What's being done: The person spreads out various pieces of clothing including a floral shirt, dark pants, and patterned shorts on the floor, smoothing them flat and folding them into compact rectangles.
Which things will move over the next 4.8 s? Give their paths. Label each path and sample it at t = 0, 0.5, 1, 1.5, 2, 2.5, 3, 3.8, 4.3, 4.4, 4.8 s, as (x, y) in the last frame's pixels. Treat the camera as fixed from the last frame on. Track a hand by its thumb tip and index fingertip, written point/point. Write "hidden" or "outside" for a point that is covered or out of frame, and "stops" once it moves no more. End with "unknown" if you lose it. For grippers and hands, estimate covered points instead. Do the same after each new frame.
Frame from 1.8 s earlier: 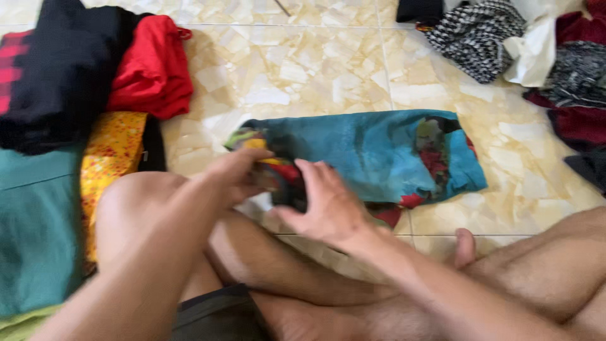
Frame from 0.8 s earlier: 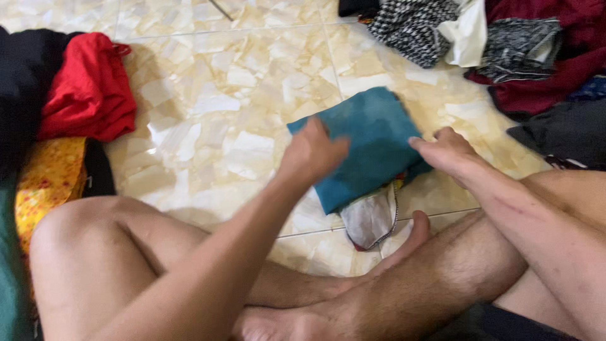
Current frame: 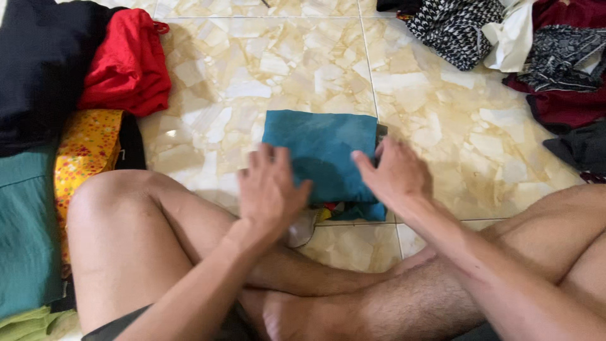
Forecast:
teal floral garment: (324, 161) (325, 161) (329, 171) (334, 176) (329, 169) (333, 169) (347, 165) (341, 174) (339, 179) (338, 181) (346, 172)
left hand: (308, 186)/(284, 159) (332, 208)/(328, 205) (324, 151)/(322, 123) (330, 149)/(311, 122) (298, 163)/(264, 158) (297, 166)/(286, 150) (367, 214)/(385, 177) (352, 233)/(339, 207) (364, 212)/(340, 170) (362, 214)/(341, 172) (361, 204)/(340, 159)
right hand: (354, 161)/(375, 164) (368, 163)/(383, 163) (330, 144)/(333, 114) (338, 149)/(353, 126) (353, 164)/(365, 140) (370, 168)/(370, 166) (385, 146)/(385, 172) (380, 200)/(393, 217) (346, 166)/(357, 139) (350, 169)/(361, 142) (376, 153)/(397, 140)

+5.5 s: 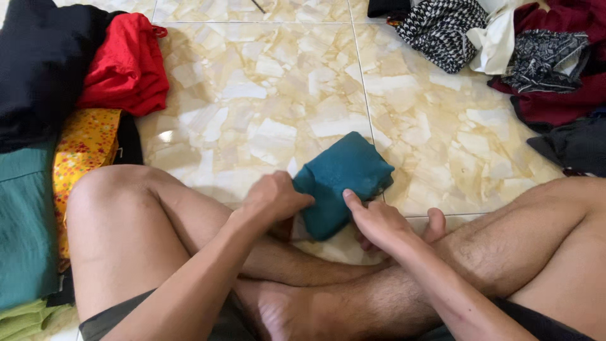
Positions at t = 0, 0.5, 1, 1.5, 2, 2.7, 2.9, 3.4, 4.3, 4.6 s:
teal floral garment: (339, 183) (313, 164) (148, 19) (100, 61) stops
dark gray long-sleeved shirt: (572, 147) (572, 147) (572, 147) (572, 147) (572, 147) (572, 147) (575, 147) (579, 131) (347, 144) (302, 136)
left hand: (312, 199)/(289, 192) (287, 162)/(274, 158) outside (174, 121)/(170, 126) (394, 132)/(368, 132) outside/(569, 140) (591, 147)/(549, 143) (496, 150)/(464, 111) (239, 154)/(232, 167) (147, 77)/(136, 98)
right hand: (341, 191)/(357, 232) (309, 156)/(298, 187) outside (183, 116)/(200, 122) (378, 118)/(376, 126) (605, 140)/outside (602, 146)/(602, 158) (600, 84)/(592, 72) (375, 188)/(371, 181) (416, 78)/(415, 88)

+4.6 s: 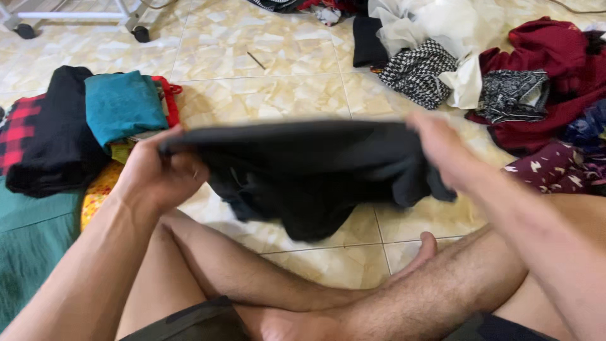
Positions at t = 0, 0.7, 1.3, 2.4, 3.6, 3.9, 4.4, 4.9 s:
dark gray long-sleeved shirt: (308, 170) (319, 197) (327, 183) (328, 181) (338, 191) (345, 174) (333, 146) (323, 157)
left hand: (183, 126)/(175, 143) (285, 181)/(253, 179) (198, 171)/(197, 177) (180, 174)/(161, 162) (263, 145)/(246, 168) (238, 119)/(237, 121) (205, 63)/(206, 75) (175, 107)/(179, 80)
right hand: (402, 118)/(404, 126) (365, 211)/(389, 205) (476, 154)/(470, 165) (471, 161)/(494, 159) (427, 159)/(433, 163) (464, 135)/(472, 125) (506, 103)/(495, 88) (503, 79)/(500, 73)

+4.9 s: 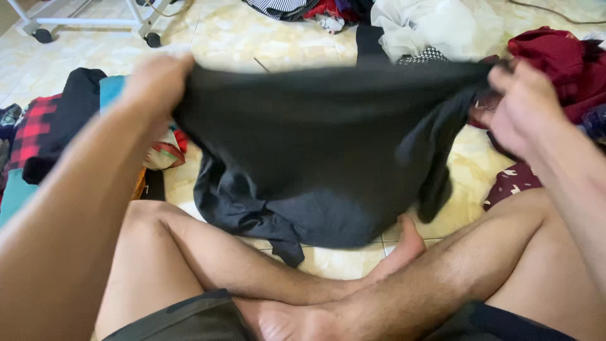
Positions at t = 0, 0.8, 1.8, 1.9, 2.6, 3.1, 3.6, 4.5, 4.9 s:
dark gray long-sleeved shirt: (322, 152) (346, 187) (304, 136) (306, 133) (316, 135) (314, 135) (318, 140) (328, 138) (327, 136)
left hand: (181, 103)/(185, 79) (206, 170)/(213, 174) (256, 171)/(245, 161) (277, 214)/(267, 187) (263, 231)/(270, 172) (261, 233)/(267, 174) (227, 234)/(209, 216) (195, 181)/(189, 189) (170, 105)/(180, 112)
right hand: (492, 75)/(488, 68) (517, 96)/(518, 92) (382, 157)/(389, 144) (378, 185)/(387, 161) (392, 188)/(397, 160) (392, 190)/(397, 162) (424, 157)/(429, 164) (368, 185)/(375, 167) (245, 145)/(245, 136)

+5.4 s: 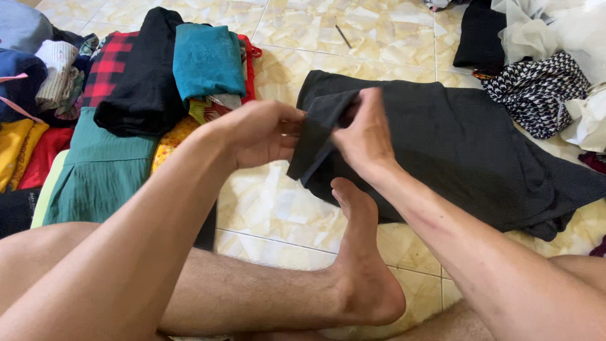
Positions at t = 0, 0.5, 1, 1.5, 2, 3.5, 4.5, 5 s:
dark gray long-sleeved shirt: (426, 152) (427, 152) (420, 150) (419, 150) (418, 152) (424, 152) (430, 149) (452, 155)
left hand: (308, 114)/(320, 123) (323, 138)/(317, 123) (319, 164)/(318, 157) (319, 145)/(317, 146) (350, 163)/(346, 154) (419, 219)/(419, 188) (507, 224)/(515, 189) (520, 154)/(524, 168)
right hand: (324, 130)/(355, 104) (413, 122)/(401, 128) (422, 168)/(419, 157) (428, 170)/(417, 174) (414, 165)/(428, 183) (583, 180)/(580, 172) outside outside

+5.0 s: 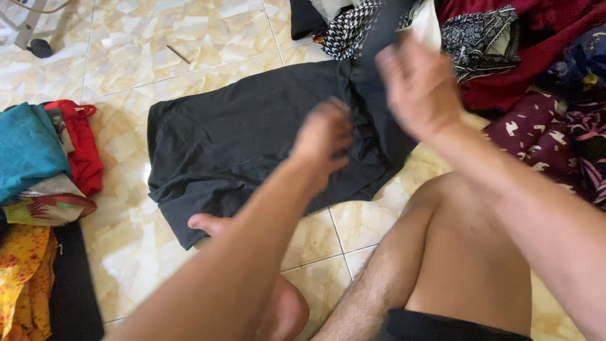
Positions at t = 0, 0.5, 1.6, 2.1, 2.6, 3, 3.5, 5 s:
dark gray long-sleeved shirt: (275, 147) (274, 144) (272, 149) (269, 150) (270, 149) (265, 146) (236, 143) (249, 193)
left hand: (335, 118)/(355, 125) (231, 115)/(258, 137) (220, 128)/(212, 132) (191, 170)/(178, 166) (187, 203)/(164, 216) (179, 179)/(165, 186) (246, 179)/(239, 172) (221, 293)/(235, 269)
right hand: (383, 54)/(390, 51) (357, 170)/(354, 132) (361, 165)/(357, 134) (358, 167)/(357, 137) (382, 145)/(405, 136) (373, 158)/(387, 162) (274, 233)/(303, 229) (353, 246)/(345, 241)

